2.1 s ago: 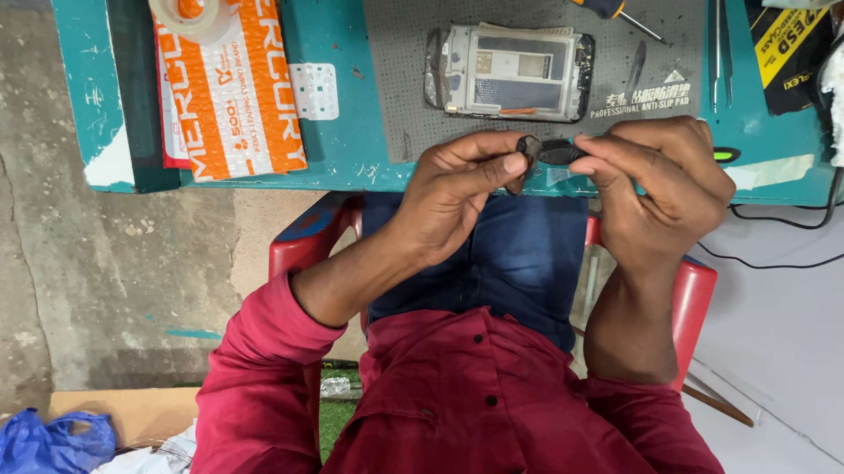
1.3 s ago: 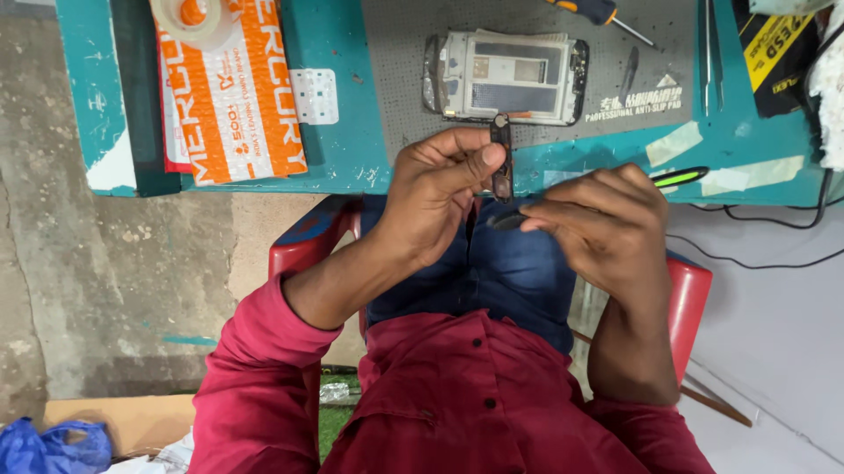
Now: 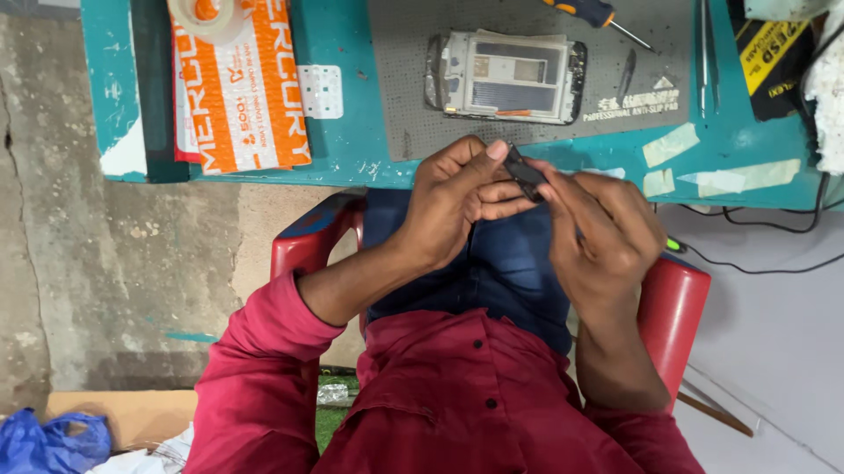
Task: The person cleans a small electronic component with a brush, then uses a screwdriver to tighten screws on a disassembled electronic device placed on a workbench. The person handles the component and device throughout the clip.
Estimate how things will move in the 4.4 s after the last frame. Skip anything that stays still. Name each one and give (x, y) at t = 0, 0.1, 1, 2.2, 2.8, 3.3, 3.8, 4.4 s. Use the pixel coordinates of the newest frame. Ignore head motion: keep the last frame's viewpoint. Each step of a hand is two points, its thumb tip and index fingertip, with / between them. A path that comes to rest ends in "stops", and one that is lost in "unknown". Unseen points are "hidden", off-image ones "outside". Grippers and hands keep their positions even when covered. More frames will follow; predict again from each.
small black phone component: (522, 174) (514, 181) (484, 200) (547, 174) (563, 165) (574, 144) stops
green and black brush: (600, 211) (592, 204) (620, 206) (725, 52) stops
left hand: (489, 144)/(492, 172) (482, 149)/(485, 174) (489, 167)/(499, 170) (542, 169)/(546, 139) (554, 161)/(560, 129) (534, 183)/(526, 94) (531, 185)/(527, 101) (535, 179)/(528, 104)
right hand: (543, 182)/(548, 170) (531, 178)/(538, 164) (534, 199)/(537, 186) (626, 129)/(670, 48) (559, 213)/(611, 91) (568, 189)/(603, 67) (568, 187)/(608, 62) (571, 182)/(574, 127)

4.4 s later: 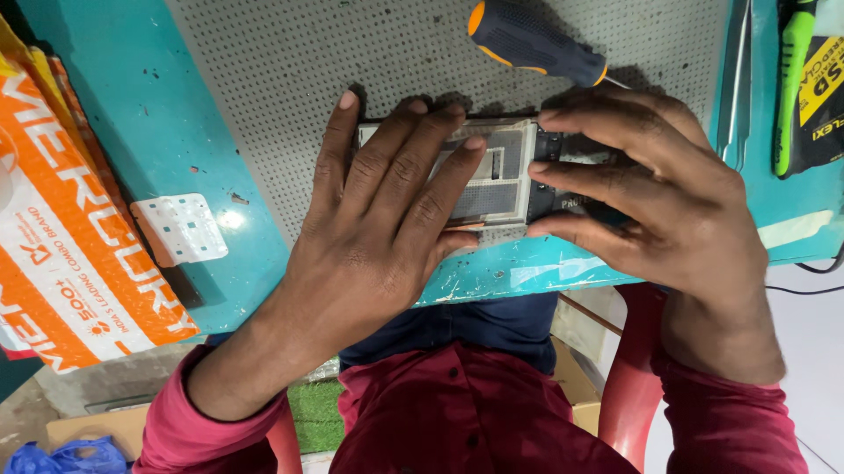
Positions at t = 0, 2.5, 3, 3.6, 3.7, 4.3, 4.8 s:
black and orange screwdriver: (567, 55) (567, 55) (555, 61) outside outside (819, 39) (815, 124)
left hand: (485, 247)/(468, 141) (315, 23)/(299, 27) (307, 21)/outside outside outside (489, 67)/(506, 42) (544, 114)/outside
right hand: (535, 245)/(540, 175) (548, 221)/(567, 200) (552, 102)/(589, 46) (646, 56)/(701, 6) (652, 56)/(701, 3) (837, 80)/outside (810, 151)/outside

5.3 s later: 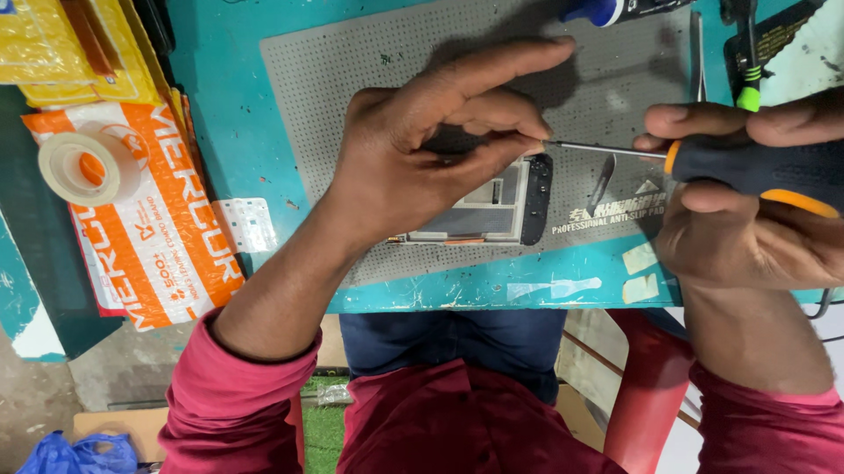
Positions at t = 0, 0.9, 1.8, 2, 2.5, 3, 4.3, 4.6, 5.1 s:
black and orange screwdriver: (725, 162) (696, 158) (637, 177) (636, 183) (624, 187) (599, 186) (618, 180) (620, 187) (612, 178)
left hand: (540, 148)/(536, 57) (538, 148)/(567, 95) (498, 154)/(558, 98) (491, 152)/(557, 104) (491, 157)/(558, 102) (529, 190)/(564, 100) (544, 202)/(570, 76) (542, 205)/(569, 77) (543, 198)/(570, 79)
right hand: (713, 175)/(742, 136) (679, 149)/(650, 101) (584, 210)/(602, 153) (583, 211)/(602, 154) (579, 199)/(593, 140) (559, 210)/(603, 170) (575, 216)/(596, 166) (584, 225)/(588, 166) (587, 217)/(585, 146)

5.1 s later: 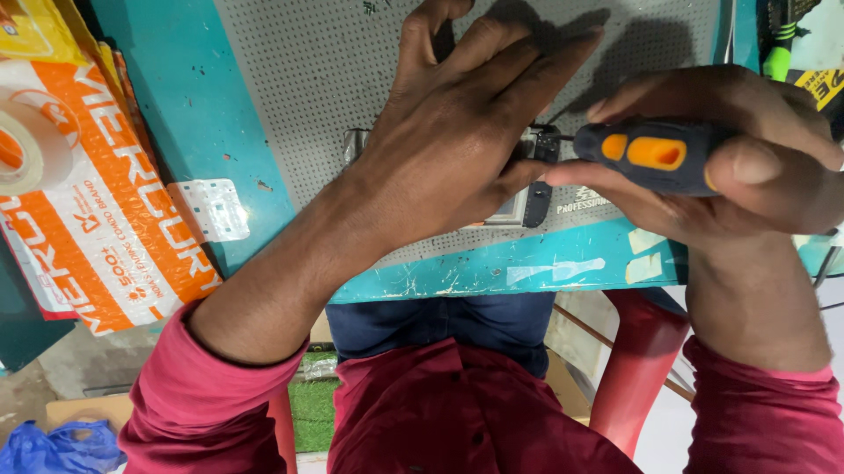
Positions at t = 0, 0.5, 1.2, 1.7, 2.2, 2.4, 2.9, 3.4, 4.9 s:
black and orange screwdriver: (636, 151) (635, 156) (629, 152) (631, 151) (631, 155) (627, 156) (628, 152) (629, 158) (617, 149)
right hand: (603, 196)/(603, 113) (702, 184)/(602, 121) (615, 203)/(604, 112) (637, 200)/(604, 118) (586, 206)/(541, 110) (575, 174)/(605, 117) (567, 167)/(618, 130) (578, 175)/(605, 117) (586, 196)/(580, 117)

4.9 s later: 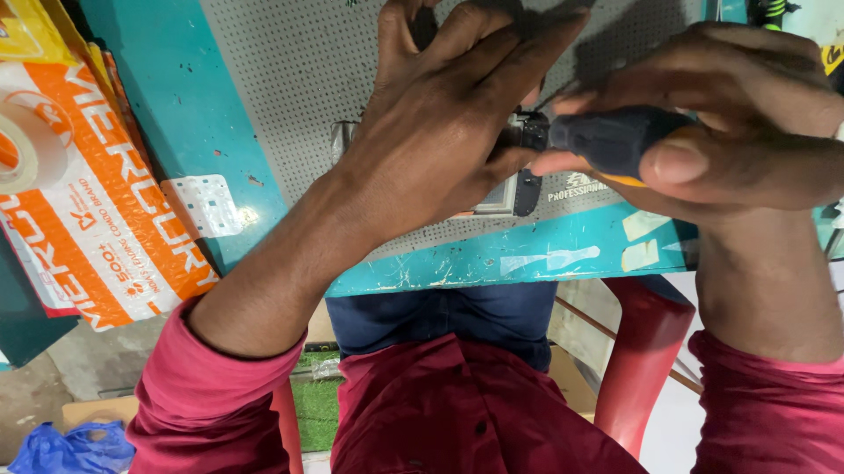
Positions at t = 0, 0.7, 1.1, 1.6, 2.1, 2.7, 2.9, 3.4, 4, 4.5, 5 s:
black and orange screwdriver: (607, 140) (601, 123) (613, 112) (605, 130) (609, 137) (606, 128) (617, 130) (611, 125) (598, 151) (604, 124) (616, 126)
left hand: (551, 169)/(580, 6) (544, 159)/(584, 9) (540, 172)/(583, 6) (542, 166)/(586, 5) (541, 166)/(586, 6) (557, 159)/(590, 3) (546, 164)/(593, 6) (550, 154)/(593, 1) (557, 165)/(593, 9) (542, 150)/(601, 7) outside
right hand: (576, 187)/(570, 109) (560, 130)/(576, 101) (561, 161)/(613, 104) (556, 157)/(598, 121) (553, 188)/(606, 132) (541, 157)/(611, 114) (564, 157)/(616, 121) (539, 145)/(601, 116) (543, 190)/(587, 148) (526, 160)/(602, 116) (604, 129)/(670, 124)

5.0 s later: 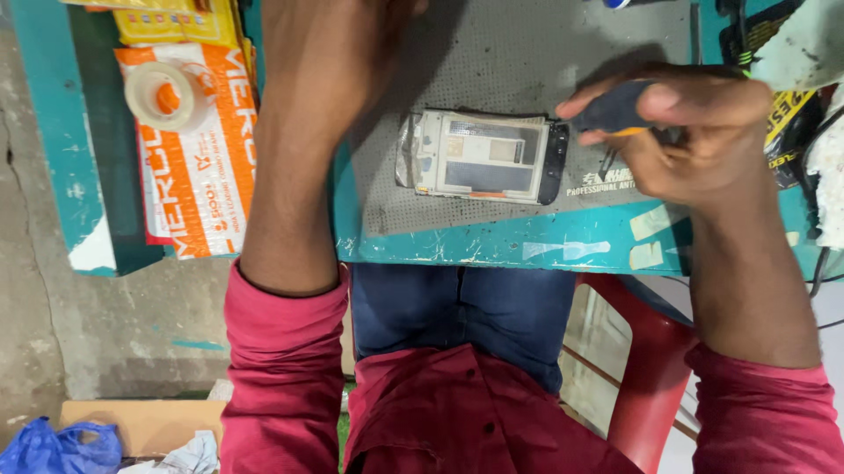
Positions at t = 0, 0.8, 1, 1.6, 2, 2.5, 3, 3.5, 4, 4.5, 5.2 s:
black and orange screwdriver: (611, 111) (598, 102) (608, 98) (729, 113) (737, 128) (742, 159) (730, 207) (720, 219) (723, 219) (723, 211) (658, 220)
left hand: (394, 11)/(394, 1) (408, 38)/(411, 16) (410, 35)/(400, 29) (415, 28)/(413, 21) (496, 42)/(498, 33) (566, 128)/(568, 116) (586, 136)/(611, 93) (585, 152)/(631, 78) (584, 152)/(624, 81) (570, 160)/(631, 93) (517, 179)/(617, 151)
right hand: (603, 124)/(645, 94) (574, 110)/(635, 68) (588, 117)/(651, 71) (658, 109)/outside (664, 132)/outside (671, 147)/(839, 134) (738, 217)/(710, 169) (713, 237)/(684, 190) (720, 237)/(683, 188) (705, 233)/(651, 197) (738, 224)/(633, 197)

